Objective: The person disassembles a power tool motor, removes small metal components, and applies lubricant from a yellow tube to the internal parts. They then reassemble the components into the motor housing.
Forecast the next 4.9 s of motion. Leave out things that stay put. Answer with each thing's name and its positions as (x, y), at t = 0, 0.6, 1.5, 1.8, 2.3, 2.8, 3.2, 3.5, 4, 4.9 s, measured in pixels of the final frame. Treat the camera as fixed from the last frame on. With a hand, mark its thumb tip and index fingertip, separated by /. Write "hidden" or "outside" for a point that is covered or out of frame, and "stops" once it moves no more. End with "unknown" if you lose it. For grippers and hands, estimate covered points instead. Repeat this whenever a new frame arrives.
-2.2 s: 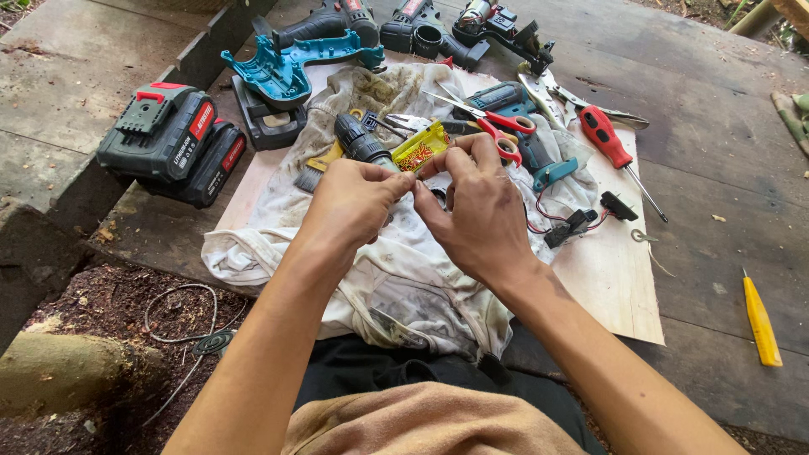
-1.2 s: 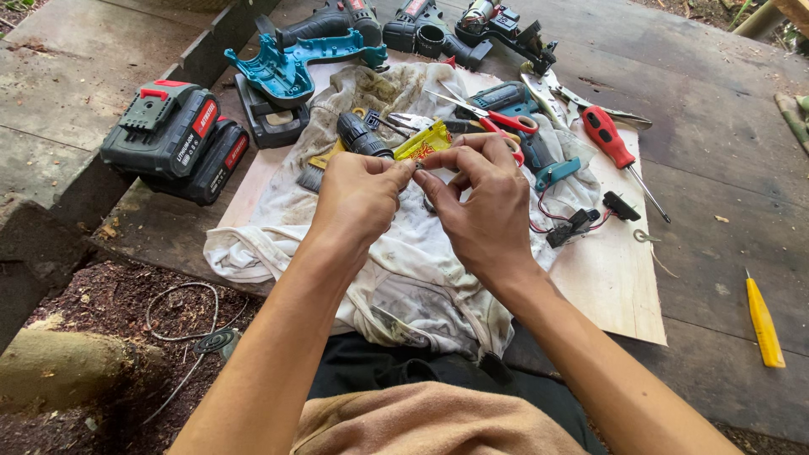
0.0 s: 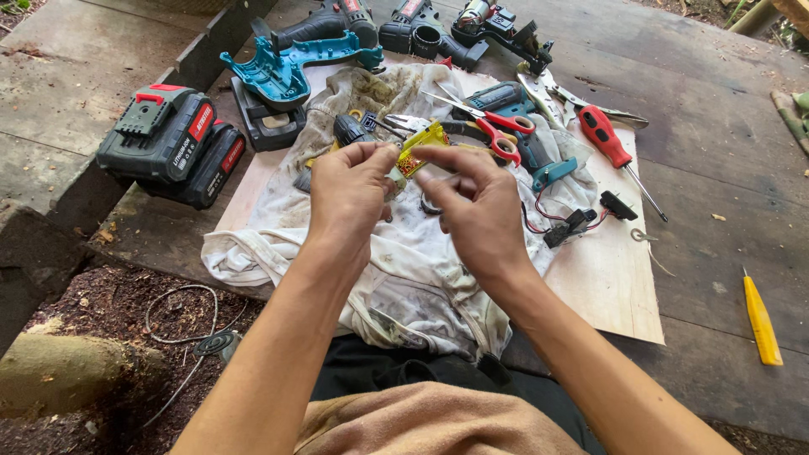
small metal planet gear: (399, 148) (403, 149) (421, 157) (418, 156) (408, 146) (414, 163) (423, 166) (428, 164) (423, 173) (438, 177)
left hand: (396, 142)/(401, 151) (399, 148)/(403, 159) (414, 163)/(406, 159) (415, 152)/(419, 181) (402, 143)/(408, 162) (408, 157)/(412, 176) (392, 148)/(392, 158) (394, 141)/(412, 165) (392, 137)/(412, 160) (380, 182)/(412, 162)
right hand: (421, 179)/(415, 156) (459, 155)/(445, 126) (425, 161)/(423, 165) (422, 159)/(418, 158) (422, 170)/(416, 150) (412, 170)/(418, 151) (423, 174)/(435, 158) (427, 172)/(437, 159) (422, 181)/(434, 166) (436, 186)/(443, 173)

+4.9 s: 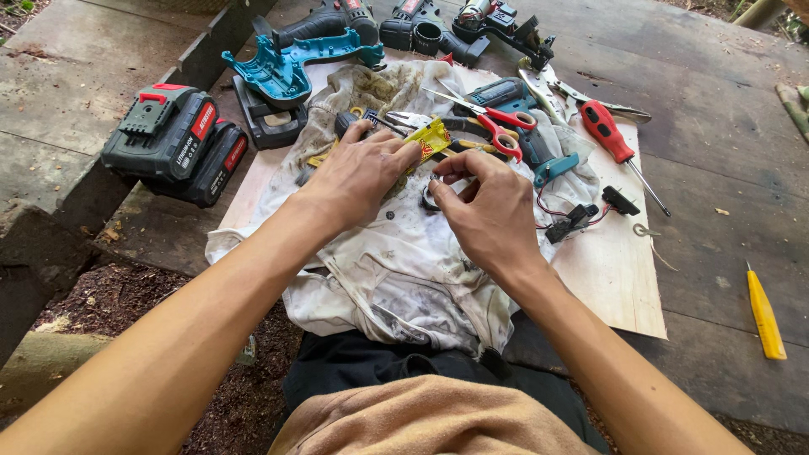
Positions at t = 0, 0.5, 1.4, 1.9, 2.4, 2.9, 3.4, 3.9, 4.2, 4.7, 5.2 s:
drill gearbox housing with black chuck: (355, 131) (347, 118) (366, 133) (364, 133) (366, 133) (367, 130) (366, 130) (355, 121) (344, 115) (336, 111) (342, 110)
small metal planet gear: (435, 176) (417, 131) (375, 122) (373, 121) (374, 121) hidden hidden hidden hidden hidden hidden
left hand: (377, 180)/(410, 161) (374, 136)/(350, 86) (394, 145)/(369, 95) (386, 135)/(369, 96) (386, 142)/(369, 94) (394, 151)/(369, 95) (396, 153)/(365, 98) (385, 151)/(350, 95) (374, 146)/(339, 86) (364, 137)/(336, 80) (369, 136)/(342, 75)
right hand: (433, 185)/(440, 171) (417, 141)/(422, 128) (379, 130)/(381, 109) (378, 128)/(377, 104) (381, 123)/(376, 108) (379, 116)/(379, 105) (380, 116)/(372, 105) (440, 108)/(437, 89) (444, 158)/(442, 148) (457, 178)/(455, 168) (478, 161)/(472, 152)

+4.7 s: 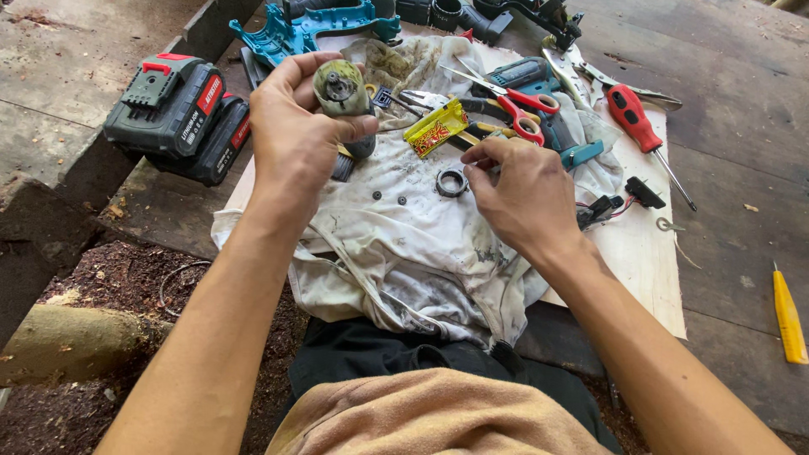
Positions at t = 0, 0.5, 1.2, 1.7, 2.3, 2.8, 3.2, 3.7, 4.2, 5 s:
drill gearbox housing with black chuck: (343, 95) (349, 93) (360, 94) (362, 98) (371, 103) (373, 109) (371, 113) (373, 115) (370, 114) (374, 107)
metal ring gear: (451, 182) (451, 182) (451, 182) (450, 183) (449, 178) (395, 83) (382, 95) (384, 97) (381, 96) (430, 185)
left hand: (373, 123)/(343, 61) (378, 122)/(350, 56) (391, 129)/(360, 64) (392, 135)/(361, 67) (400, 140)/(369, 71) (403, 143)/(373, 75) (399, 132)/(376, 73) (405, 137)/(378, 75) (400, 133)/(373, 74) (399, 145)/(371, 74)
right hand: (469, 168)/(467, 157) (492, 150)/(486, 141) (471, 193)/(477, 188) (454, 192)/(465, 169) (453, 193)/(460, 182) (404, 110)/(417, 94) (393, 123)/(401, 98) (404, 122)/(403, 98) (403, 117)/(402, 99) (438, 202)/(439, 186)

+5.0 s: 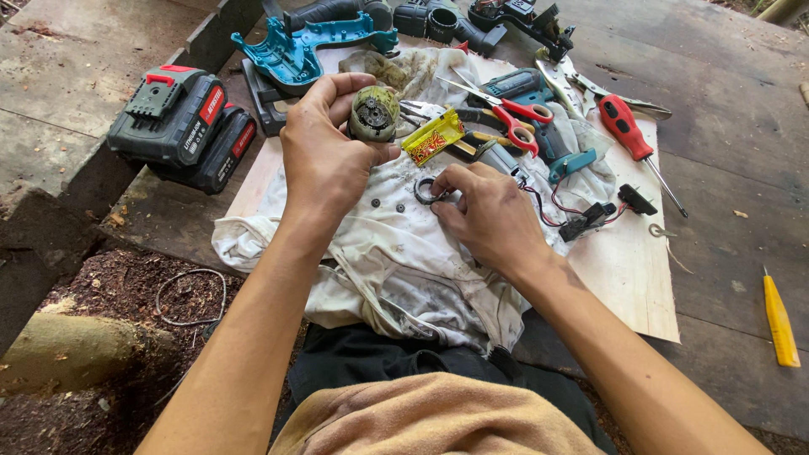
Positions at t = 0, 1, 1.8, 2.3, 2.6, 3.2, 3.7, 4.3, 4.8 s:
drill gearbox housing with black chuck: (374, 115) (390, 128) (367, 112) (370, 114) (381, 124) (388, 129) stops
small metal planet gear: hidden hidden (439, 137) (410, 203) stops
left hand: (398, 152)/(371, 84) (410, 142)/(394, 92) (398, 147)/(366, 80) (396, 149)/(366, 81) (403, 154)/(379, 89) (417, 155)/(387, 94) (413, 161)/(386, 94) (414, 160)/(387, 94) (410, 159)/(381, 90)
right hand: (436, 208)/(438, 192) (401, 123)/(410, 110) (438, 134)/(450, 137) (412, 176)/(413, 164) (402, 118)/(408, 104) (422, 128)/(431, 120) (412, 123)/(426, 115) (419, 114)/(436, 105) (417, 106)/(422, 95)

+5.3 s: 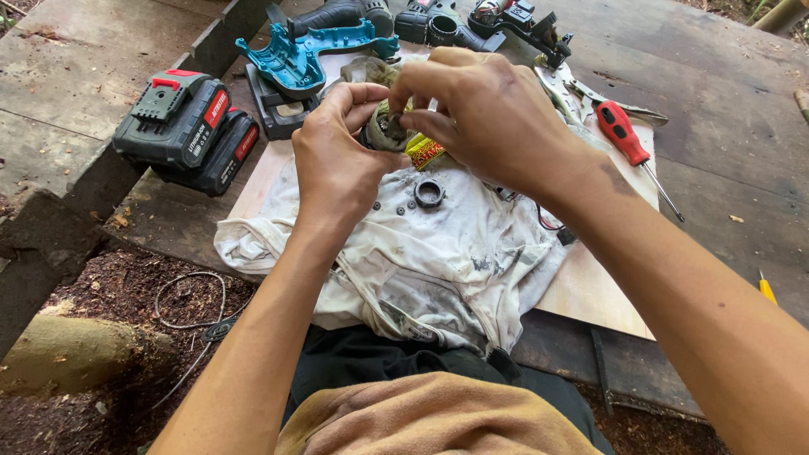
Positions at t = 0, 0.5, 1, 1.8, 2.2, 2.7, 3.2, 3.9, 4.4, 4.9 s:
yellow lubricant tube: (425, 149) (425, 149) (425, 149) (425, 149) (425, 149) (425, 149) (462, 135) (412, 96) (418, 102) (415, 104)
drill gearbox housing with black chuck: (388, 126) (384, 119) (380, 122) (381, 149) (361, 140) (400, 173) stops
small metal gear carrier plate: (397, 123) (427, 185) (415, 211) stops
left hand: (412, 161)/(384, 94) (405, 156)/(376, 91) (403, 158)/(374, 91) (376, 160)/(405, 132) (390, 161)/(406, 148) (431, 115)/(429, 96) (432, 129)/(435, 125) (421, 101)/(427, 105) (428, 110)/(424, 115) (424, 112)/(420, 105)
right hand: (404, 121)/(406, 106) (430, 184)/(433, 177) (455, 180)/(449, 171) (450, 155)/(454, 139) (452, 170)/(451, 160) (429, 210)/(438, 175) (434, 208)/(443, 174) (444, 149)/(441, 129) (470, 99)/(444, 104) (468, 104)/(442, 110)

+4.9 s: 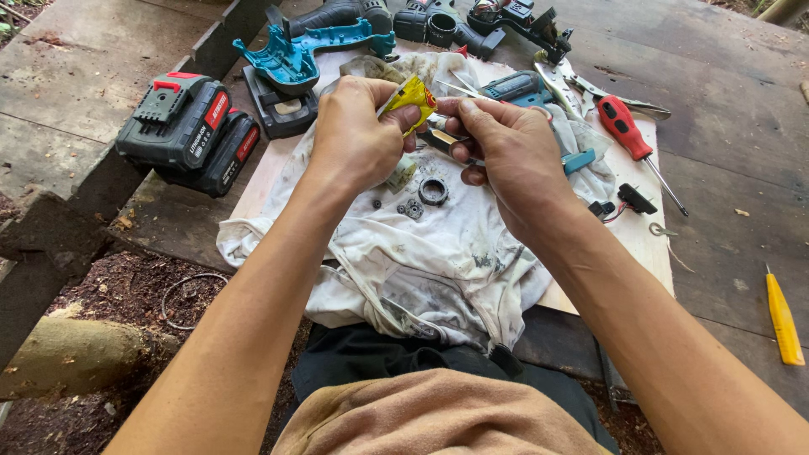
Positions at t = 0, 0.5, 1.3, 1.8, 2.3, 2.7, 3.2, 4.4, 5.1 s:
yellow lubricant tube: (410, 101) (414, 103) (420, 102) (423, 92) (413, 136) hidden hidden hidden hidden
metal ring gear: (432, 192) (432, 192) (432, 192) (432, 192) (436, 191) (440, 134) (432, 105) stops
left hand: (421, 110)/(417, 103) (426, 112)/(426, 102) (435, 101)/(423, 87) (398, 86)/(425, 74) (402, 88)/(418, 70) (426, 108)/(424, 115) (404, 110)/(427, 99) (402, 92)/(431, 81) (398, 66)/(436, 97)
right hand: (464, 100)/(439, 107) (467, 106)/(442, 112) (471, 106)/(448, 117) (436, 189)/(451, 138) (433, 195)/(457, 139) (437, 148)/(484, 91) (432, 119)/(474, 43) (454, 83)/(420, 100) (457, 100)/(420, 102)

